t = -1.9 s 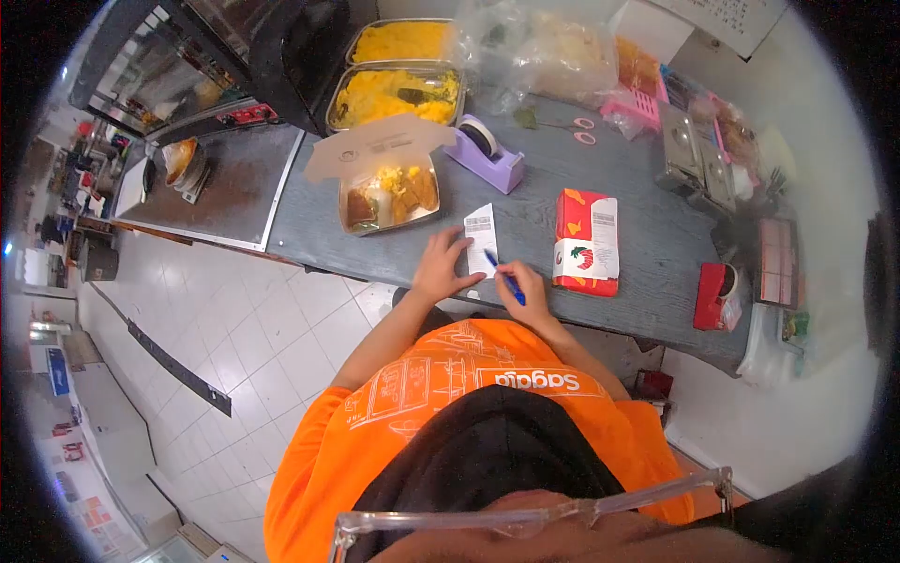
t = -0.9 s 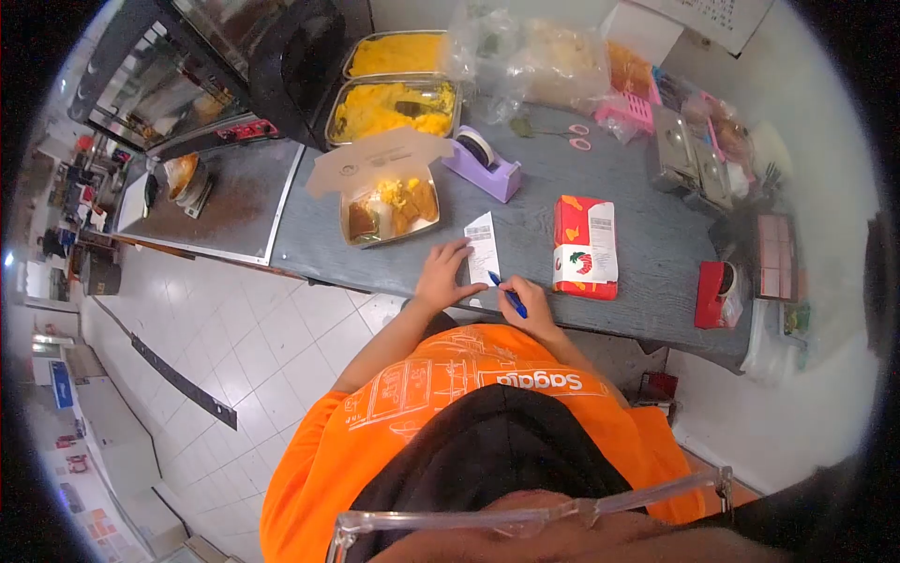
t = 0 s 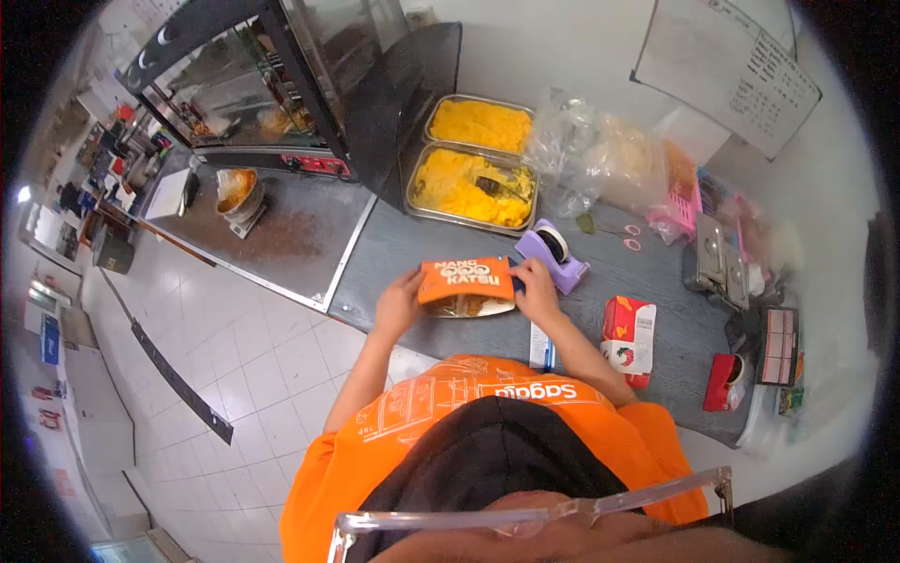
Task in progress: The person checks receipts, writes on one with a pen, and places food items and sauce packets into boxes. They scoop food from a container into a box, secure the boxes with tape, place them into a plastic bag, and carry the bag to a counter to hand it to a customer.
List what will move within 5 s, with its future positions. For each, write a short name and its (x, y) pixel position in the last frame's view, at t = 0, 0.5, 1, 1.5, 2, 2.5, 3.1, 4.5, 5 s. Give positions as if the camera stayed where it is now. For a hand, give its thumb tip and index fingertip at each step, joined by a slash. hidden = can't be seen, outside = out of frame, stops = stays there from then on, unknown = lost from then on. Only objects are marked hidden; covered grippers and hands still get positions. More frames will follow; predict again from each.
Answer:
white paper receipt: (540, 346) (540, 346) (540, 346) (540, 346) (558, 322) (564, 313) (501, 315) stops
orange Mang Katsu food box: (467, 286) (465, 284) (466, 279) (463, 282) (480, 305) (488, 316) stops
left hand: (417, 297)/(422, 268) (421, 287)/(418, 268) (444, 316)/(447, 272) (447, 316)/(446, 283) (476, 352)/(473, 327) (494, 355)/(488, 333) (496, 356)/(495, 315) (495, 346)/(495, 320) (488, 346)/(487, 323)
right hand: (516, 289)/(513, 265) (506, 271)/(504, 246) (495, 310)/(489, 264) (496, 302)/(486, 273) (546, 337)/(554, 310) (549, 331)/(561, 312) (527, 300)/(532, 287) (516, 319)/(523, 283) (572, 267)/(584, 257)

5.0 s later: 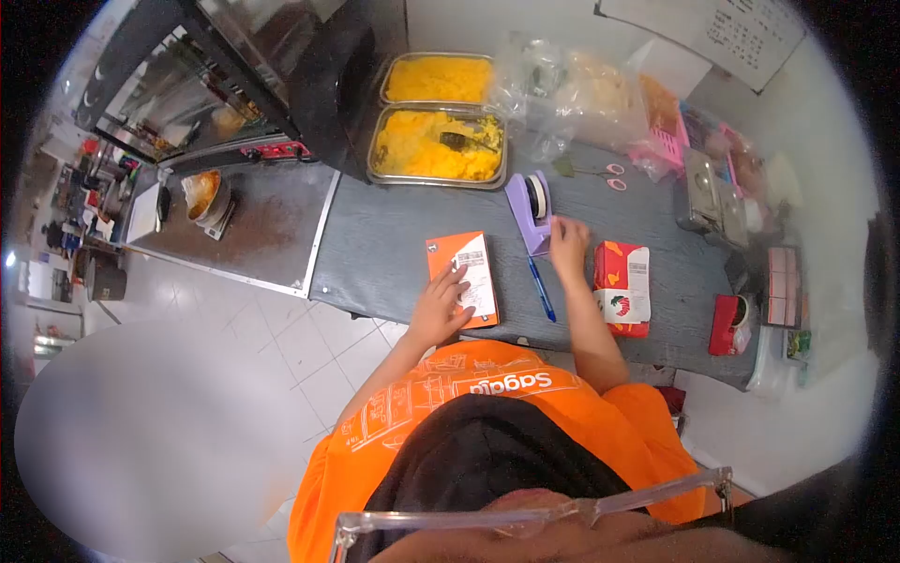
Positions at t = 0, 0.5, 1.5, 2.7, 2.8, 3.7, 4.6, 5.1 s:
white paper receipt: (474, 276) (476, 273) (472, 267) (637, 281) (630, 281) (628, 280) (614, 280) (610, 278)
orange Mang Katsu food box: (463, 280) (462, 273) (456, 266) (618, 276) (612, 277) (614, 276) (604, 277) (604, 276)
left hand: (471, 310)/(466, 286) (465, 305)/(466, 282) (481, 295)/(448, 251) (647, 302)/(640, 268) (639, 300)/(635, 267) (647, 300)/(635, 267) (635, 296)/(627, 266) (636, 296)/(626, 267)
right hand: (551, 215)/(563, 203) (560, 247)/(561, 246) (644, 300)/(666, 277) (763, 275)/(773, 269) (762, 270)/(773, 264) (765, 303)/(775, 299) (766, 266)/(776, 260) (764, 277)/(776, 275)

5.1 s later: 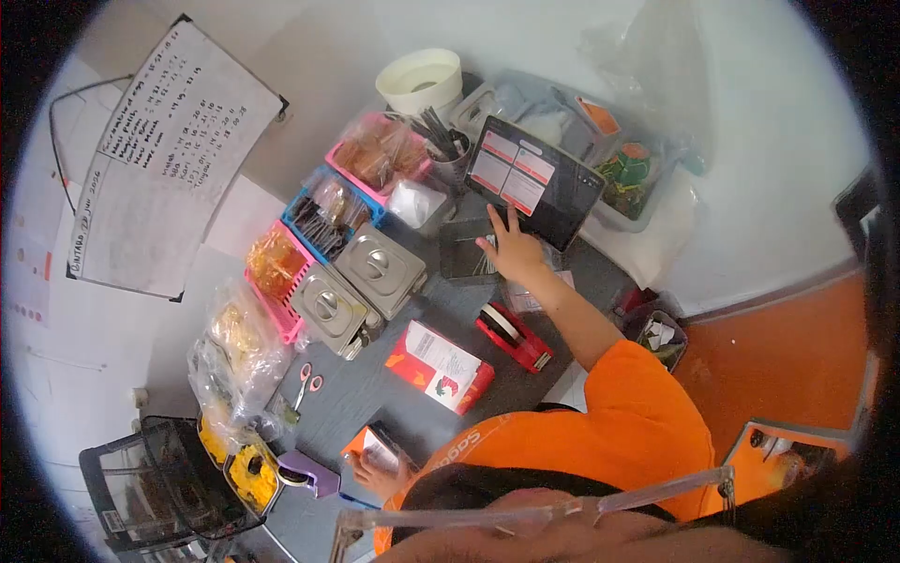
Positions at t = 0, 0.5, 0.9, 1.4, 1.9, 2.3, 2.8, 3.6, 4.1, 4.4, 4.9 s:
white paper receipt: (378, 452) (367, 443) (360, 435) (366, 440) (362, 450) stops
orange Mang Katsu food box: (375, 453) (367, 447) (362, 442) (360, 451) (358, 460) stops
clear plastic carrier bag: hidden (658, 224) (668, 215) (685, 232) (440, 484) (421, 524) (400, 522) (393, 496) (419, 501) (420, 518) (392, 526)
left hand: (396, 451)/(361, 453) (386, 444)/(350, 445) (378, 442)/(342, 439) (381, 444)/(354, 436) (411, 502)/(421, 493) (348, 539)/(350, 532) (347, 546)/(344, 537) (345, 519)/(332, 518) (371, 519)/(378, 517) (332, 554)/(347, 555) (349, 560)/(341, 562)
right hand: (481, 240)/(495, 202) (662, 222)/(664, 216) (663, 219)/(664, 223) (669, 236)/(670, 240) (445, 520)/(427, 507) (504, 510)/(470, 494) (442, 487)/(429, 478) (445, 495)/(439, 487) (446, 466)/(448, 476) (476, 456)/(493, 450) (459, 495)/(440, 487)

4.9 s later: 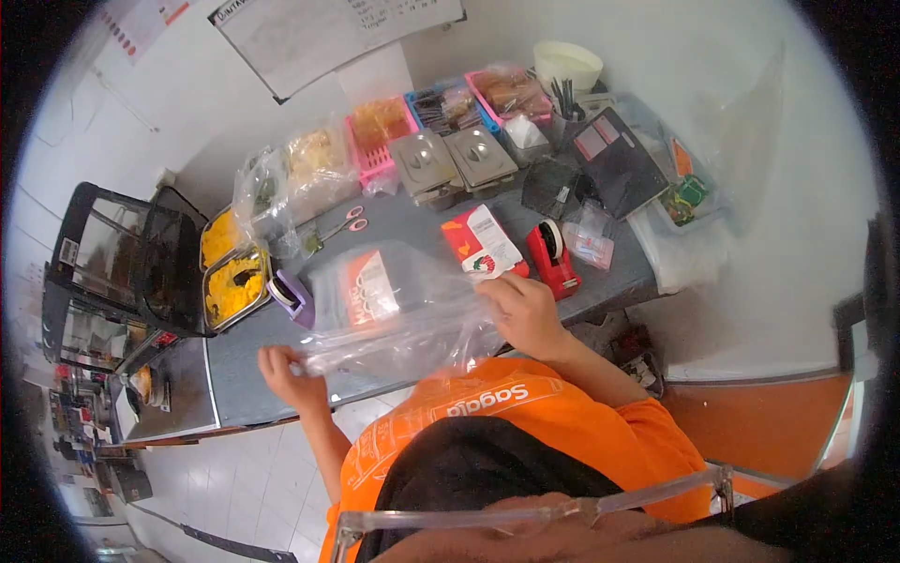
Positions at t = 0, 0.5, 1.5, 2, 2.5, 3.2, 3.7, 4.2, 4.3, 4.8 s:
red food box with receipt: (484, 246) (484, 246) (462, 263) (458, 342) (461, 341) (462, 304) stops
clear plastic carrier bag: (398, 324) (444, 349) (441, 346) (455, 337) (460, 338) (468, 315) (468, 311) (466, 307) (462, 311) (457, 306)
left hand: (312, 360)/(308, 352) (372, 403)/(371, 391) (389, 366)/(383, 356) (401, 342)/(393, 342) (419, 373)/(413, 360) (435, 351)/(419, 349) (431, 353)/(425, 355) (432, 365)/(440, 361) (426, 362)/(432, 357) (391, 314)/(393, 315)
right hand: (484, 315)/(476, 294) (514, 299)/(504, 292) (477, 292)/(474, 225) (482, 316)/(475, 288) (509, 347)/(513, 306) (528, 123)/(533, 123) (533, 114)/(537, 115) (463, 355)/(462, 354) (468, 358)/(473, 355) (505, 260)/(508, 255)

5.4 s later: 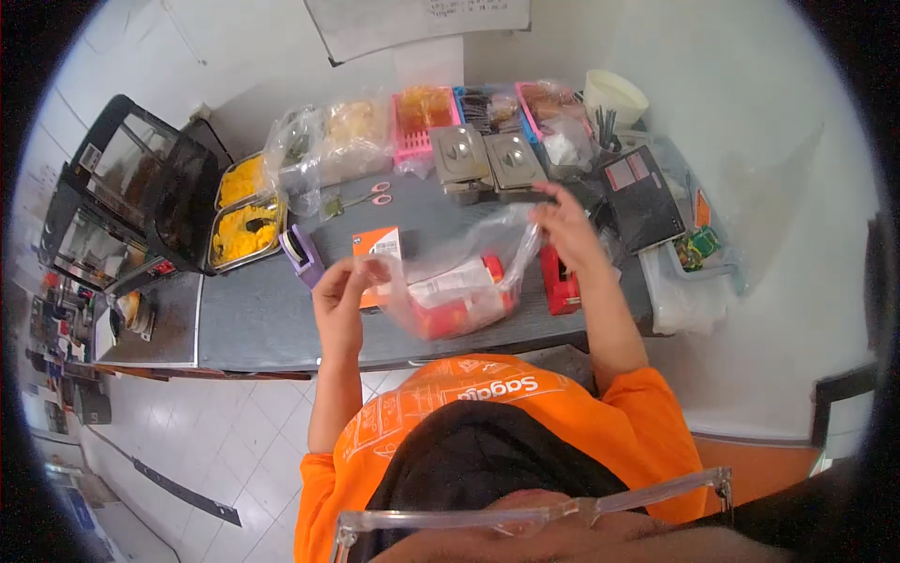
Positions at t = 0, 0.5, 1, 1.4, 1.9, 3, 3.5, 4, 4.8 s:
red food box with receipt: (458, 297) (463, 305) (466, 293) (468, 287) (481, 278) (477, 306) stops
clear plastic carrier bag: (454, 286) (459, 289) (433, 295) (449, 287) (467, 277) (460, 296) stops
left hand: (367, 269)/(377, 262) (410, 308)/(411, 273) (455, 308)/(446, 275) (447, 258)/(451, 252) (454, 270)/(447, 260) (456, 307)/(448, 299) (459, 302)/(456, 297) stops
right hand: (526, 221)/(532, 190) (501, 215)/(499, 177) (416, 294)/(409, 248) (503, 300)/(504, 274) (520, 296)/(509, 312) (563, 216)/(557, 215) (567, 218)/(560, 217) (565, 220)/(558, 217) (569, 207)/(570, 205)

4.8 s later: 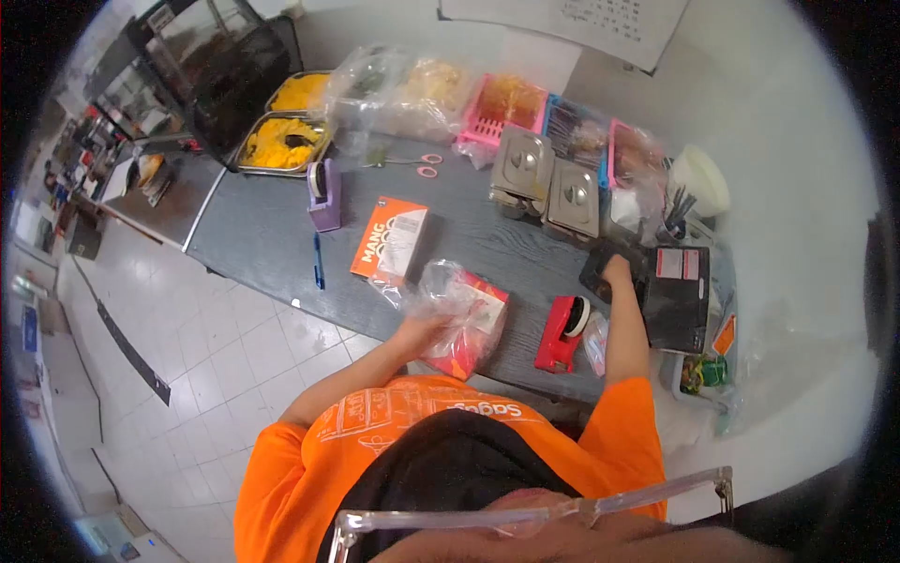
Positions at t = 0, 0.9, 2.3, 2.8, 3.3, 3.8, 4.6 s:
right hand: (606, 267)/(608, 265) (565, 281)/(566, 275) (480, 324)/(479, 321) (474, 327)/(475, 324) (474, 329)/(474, 326) (473, 328)/(475, 324) (533, 347)/(533, 345)

